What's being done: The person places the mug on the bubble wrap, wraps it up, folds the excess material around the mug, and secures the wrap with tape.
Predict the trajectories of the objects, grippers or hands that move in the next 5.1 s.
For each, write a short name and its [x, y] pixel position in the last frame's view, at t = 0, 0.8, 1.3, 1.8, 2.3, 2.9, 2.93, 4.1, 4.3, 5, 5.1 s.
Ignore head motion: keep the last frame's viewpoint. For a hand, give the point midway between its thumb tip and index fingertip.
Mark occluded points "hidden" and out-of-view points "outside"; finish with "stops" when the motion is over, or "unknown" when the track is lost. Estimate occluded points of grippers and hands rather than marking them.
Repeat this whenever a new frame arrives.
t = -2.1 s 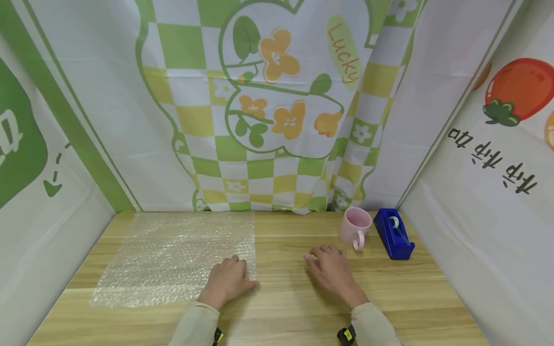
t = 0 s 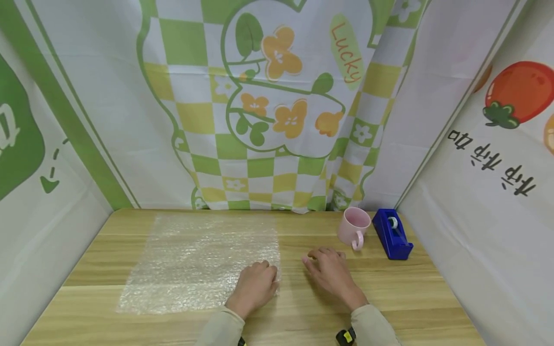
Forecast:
clear bubble wrap sheet: [209, 259] [217, 261] [217, 260] [217, 260] [217, 260] [217, 260] [216, 260] [244, 261] [250, 261] [271, 259] [273, 259]
left hand: [267, 281] [277, 284] [267, 278] [252, 274] [242, 271] [235, 271] [234, 271] [240, 273] [245, 273] stops
right hand: [297, 255] [299, 257] [293, 260] [284, 267] [276, 271] [273, 273] [273, 273] [299, 266] [306, 265] [326, 266] [327, 266]

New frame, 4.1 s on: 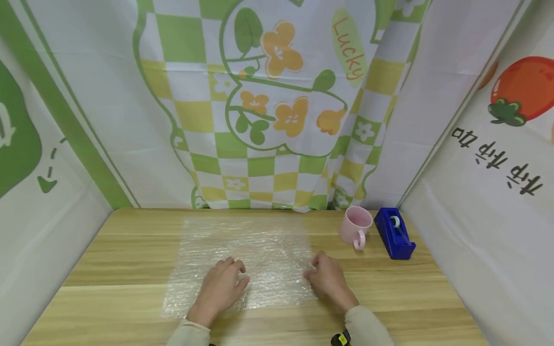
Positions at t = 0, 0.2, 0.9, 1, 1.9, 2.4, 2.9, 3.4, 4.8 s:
clear bubble wrap sheet: [244, 261] [251, 261] [271, 259] [274, 259] [280, 258] stops
pink mug: [356, 226] [356, 226] [356, 226] [356, 226] [356, 226] [356, 226] [355, 226] [355, 225] [338, 225]
left hand: [240, 273] [245, 273] [249, 272] [249, 272] [240, 279] [237, 285] stops
right hand: [300, 266] [307, 265] [327, 266] [329, 266] [344, 256] [350, 244] [346, 239] [348, 234] [335, 236]

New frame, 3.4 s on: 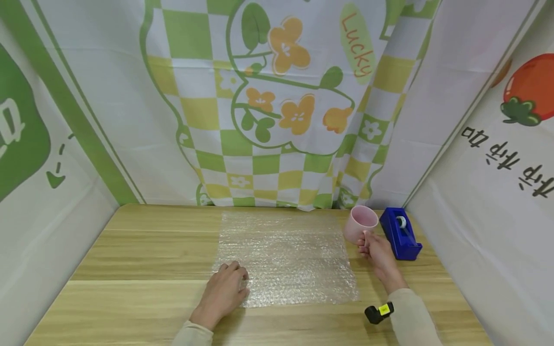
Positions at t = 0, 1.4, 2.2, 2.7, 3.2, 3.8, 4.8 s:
pink mug: [360, 225] [343, 224] [316, 233] [301, 237] [291, 239] [286, 241] [285, 241]
right hand: [353, 233] [340, 236] [314, 245] [300, 250] [290, 252] [284, 253] [281, 257]

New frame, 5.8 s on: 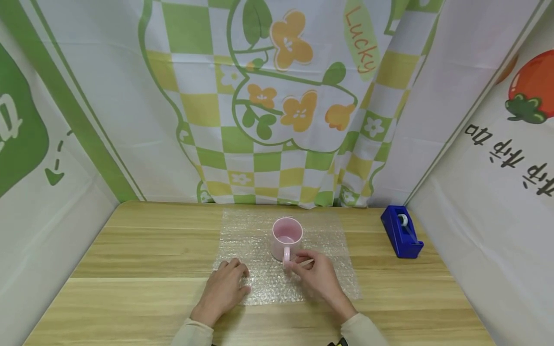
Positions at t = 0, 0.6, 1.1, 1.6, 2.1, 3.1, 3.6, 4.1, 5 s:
clear bubble wrap sheet: [284, 254] [284, 254] [284, 254] [284, 253] [284, 253] [284, 253] [281, 254] [270, 253] [266, 252]
right hand: [284, 256] [321, 282] [324, 284] [326, 282] [334, 279] [335, 263] [323, 245] [296, 229] [272, 219]

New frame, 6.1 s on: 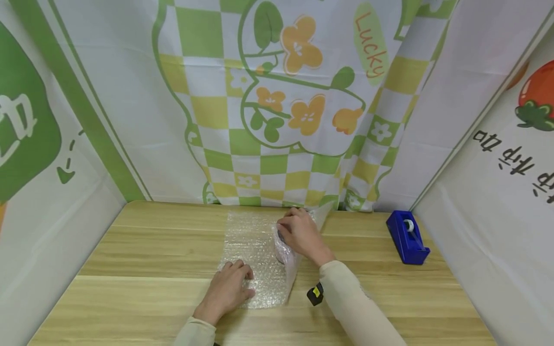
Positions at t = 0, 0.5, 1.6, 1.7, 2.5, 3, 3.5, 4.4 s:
left hand: [247, 284] [247, 284] [247, 284] [246, 284] [227, 243] [223, 234] [227, 226] [249, 227]

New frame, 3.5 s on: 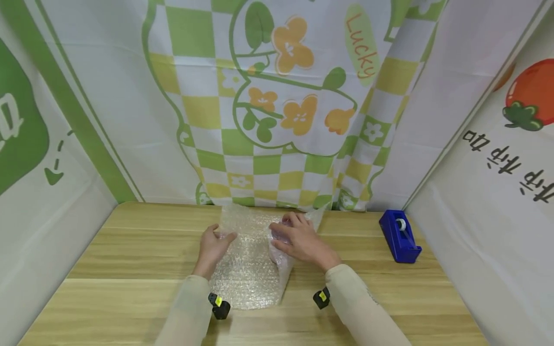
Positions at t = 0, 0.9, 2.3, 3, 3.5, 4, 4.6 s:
clear bubble wrap sheet: [263, 254] [267, 252] [271, 252] [273, 253] [276, 254] stops
left hand: [220, 227] [242, 228] [251, 228] [260, 229] [268, 226] [270, 229] [273, 232]
right hand: [264, 233] [264, 234] [262, 232] [269, 233] [271, 235] [272, 235] [285, 221]

